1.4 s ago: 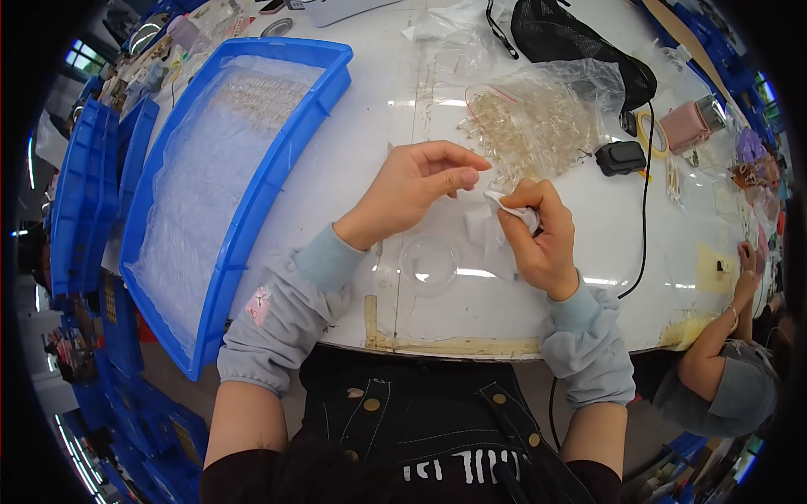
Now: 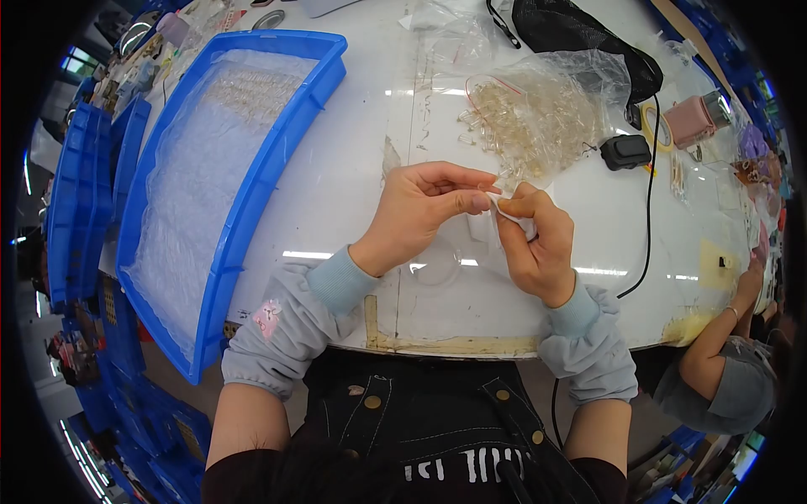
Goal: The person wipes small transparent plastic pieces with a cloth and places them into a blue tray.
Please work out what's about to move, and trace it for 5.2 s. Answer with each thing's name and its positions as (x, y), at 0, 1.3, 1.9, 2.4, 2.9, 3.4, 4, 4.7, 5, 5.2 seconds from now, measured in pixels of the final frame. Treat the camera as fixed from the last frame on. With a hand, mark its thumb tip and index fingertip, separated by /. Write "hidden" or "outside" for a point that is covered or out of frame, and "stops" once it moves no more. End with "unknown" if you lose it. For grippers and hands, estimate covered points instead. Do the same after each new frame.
white wiping cloth: (512, 214) (510, 215) (506, 214) (507, 217) (515, 220) (505, 217) (506, 215) (507, 220) (510, 221) (533, 211)
small transparent plastic piece: (492, 194) (493, 196) (491, 198) (487, 207) (492, 211) (493, 212) (491, 209) (490, 209) (490, 211) (490, 201)
left hand: (482, 202)/(489, 182) (486, 203)/(493, 184) (484, 196)/(498, 187) (488, 216)/(503, 197) (486, 222)/(502, 202) (489, 213)/(502, 200) (487, 210)/(500, 197) (484, 219)/(502, 198) (486, 221)/(504, 199) (483, 216)/(501, 192)
right hand: (505, 217)/(503, 207) (508, 220)/(508, 211) (509, 219)/(508, 214) (511, 219)/(511, 214) (519, 221)/(519, 216) (512, 218)/(512, 216) (511, 218)/(511, 216) (513, 221)/(511, 218) (513, 224)/(512, 220) (532, 215)/(533, 210)

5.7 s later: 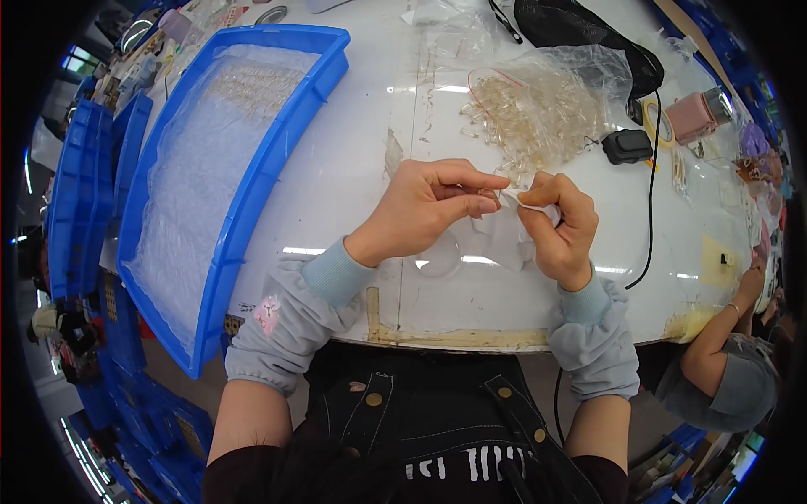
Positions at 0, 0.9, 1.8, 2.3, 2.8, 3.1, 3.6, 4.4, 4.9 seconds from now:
small transparent plastic piece: (493, 195) (497, 202) (496, 198) (454, 179) (212, 148) (252, 132) (259, 142) (271, 141) (278, 132)
left hand: (488, 208)/(506, 187) (493, 209)/(508, 190) (493, 202)/(505, 189) (453, 195)/(464, 165) (215, 161)/(212, 149) (250, 137)/(245, 132) (257, 147)/(251, 141) (266, 147)/(261, 145) (274, 136)/(267, 138)

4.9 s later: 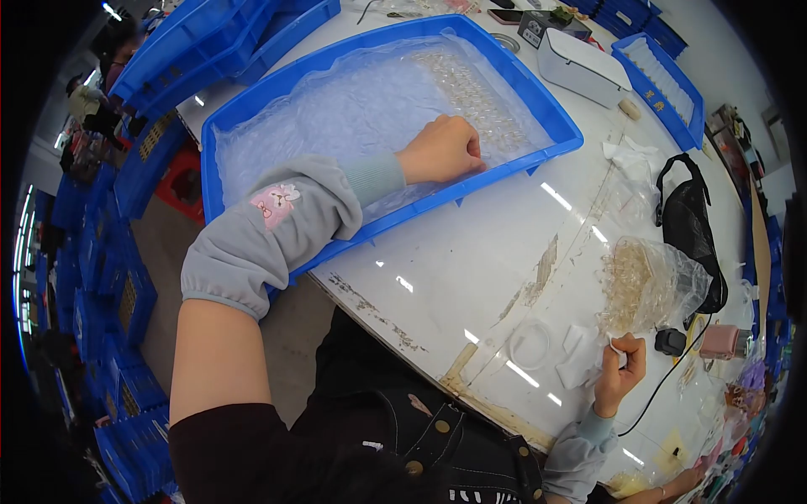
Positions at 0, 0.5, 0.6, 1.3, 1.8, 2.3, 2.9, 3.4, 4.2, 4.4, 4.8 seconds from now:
white wiping cloth: (618, 354) (616, 353) (615, 354) (608, 356) (605, 349) (600, 349) (600, 356) (599, 356) (601, 358) stops
small transparent plastic piece: hidden hidden hidden (595, 288) (598, 330) (594, 336) (596, 341) (595, 339) (598, 345) stops
left hand: (480, 166)/(469, 161) (582, 216)/(579, 208) (597, 259)/(598, 251) (588, 291)/(592, 283) (597, 326)/(600, 325) (591, 337)/(598, 326) (591, 341)/(597, 331) (589, 341)/(600, 336) stops
right hand: (611, 347)/(615, 349) (610, 347)/(613, 350) (610, 348)/(613, 349) (604, 353)/(607, 350) (599, 347)/(606, 342) (594, 347)/(600, 343) (597, 353)/(602, 351) (596, 357)/(601, 354) stops

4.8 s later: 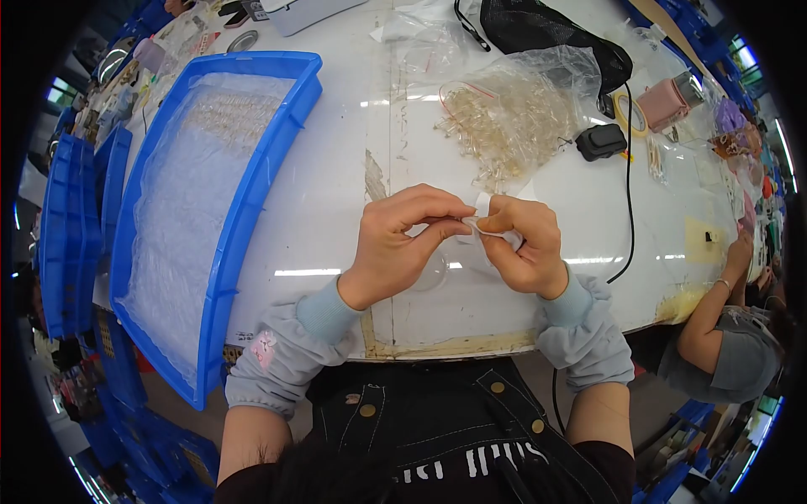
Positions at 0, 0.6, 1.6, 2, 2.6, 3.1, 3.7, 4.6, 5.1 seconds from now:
white wiping cloth: (493, 232) (490, 226) (488, 227) (488, 225) (491, 227) (492, 229) (517, 216) stops
small transparent plastic piece: (472, 222) (469, 218) (470, 219) (469, 217) (470, 221) (471, 221) (432, 213) (248, 160) (249, 168)
left hand: (453, 225)/(467, 212) (458, 225)/(465, 207) (463, 225)/(465, 210) (461, 223)/(464, 208) (459, 227)/(468, 209) (457, 225)/(468, 210) (420, 225)/(422, 202) (244, 165)/(239, 164) (247, 173)/(244, 170)
right hand: (491, 233)/(487, 227) (491, 233)/(488, 226) (488, 227)/(483, 221) (490, 229)/(490, 224) (490, 231)/(489, 225) (490, 232)/(488, 227) (513, 217)/(515, 216) (503, 217)/(505, 216) (502, 217)/(504, 214)

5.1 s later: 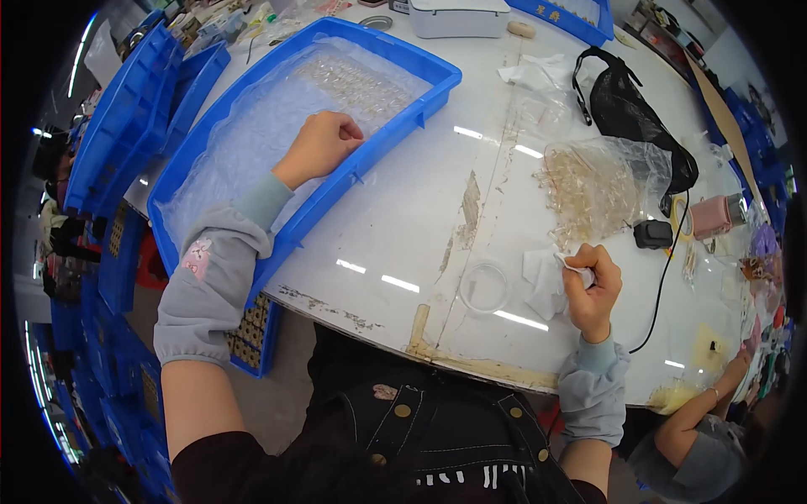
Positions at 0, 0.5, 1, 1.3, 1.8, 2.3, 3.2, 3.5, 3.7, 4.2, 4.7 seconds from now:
white wiping cloth: (579, 272) (577, 269) (579, 270) (577, 263) (558, 267) (551, 273) stops
small transparent plastic piece: hidden hidden (548, 203) (550, 230) (544, 254) (541, 260) stops
left hand: (359, 143)/(355, 140) (526, 187)/(516, 167) (546, 204)/(539, 192) (543, 233)/(541, 225) (539, 261)/(549, 246) (534, 265)/(548, 253) (538, 270)/(543, 257) stops
right hand: (571, 268)/(575, 266) (571, 269)/(574, 265) (572, 268)/(576, 263) (567, 262)/(571, 257) (554, 267)/(555, 261) (554, 278)/(556, 271) stops

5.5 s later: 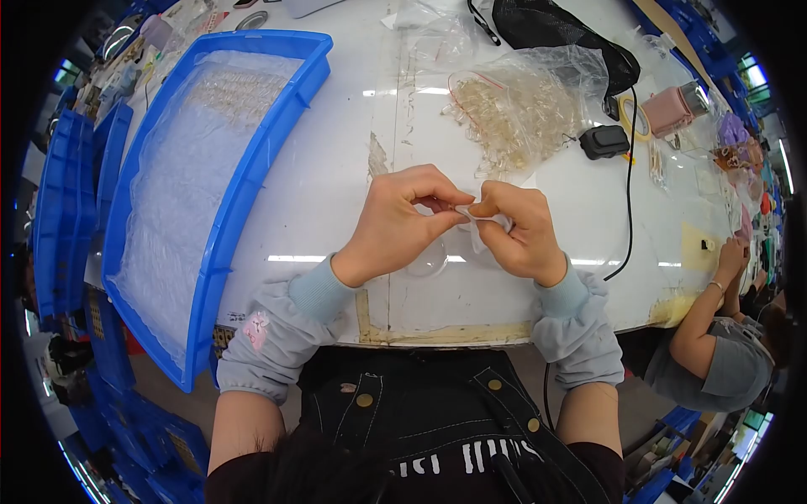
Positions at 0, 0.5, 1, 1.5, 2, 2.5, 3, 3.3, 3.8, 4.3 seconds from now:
white wiping cloth: (480, 220) (493, 215) (480, 215) (506, 206) (510, 202) (515, 195) (509, 198) (491, 215) (489, 220) (482, 222)
small transparent plastic piece: (464, 210) (463, 206) (465, 208) (381, 190) (194, 166) (247, 125) hidden hidden hidden hidden
left hand: (461, 219)/(468, 202) (457, 215)/(462, 200) (461, 218)/(461, 200) (379, 206)/(382, 181) (194, 178)/(194, 163) (238, 149)/(238, 139) (235, 138)/(236, 133) (354, 121)/(353, 117) (475, 174)/(464, 167) outside/(457, 5)
right hand: (489, 223)/(489, 216) (502, 216)/(498, 209) (488, 215)/(489, 209) (506, 209)/(502, 201) (505, 204)/(503, 199) (508, 195)/(509, 192) (504, 201)/(504, 197) (487, 220)/(485, 212) (488, 224)/(484, 216) (487, 228)/(482, 220)

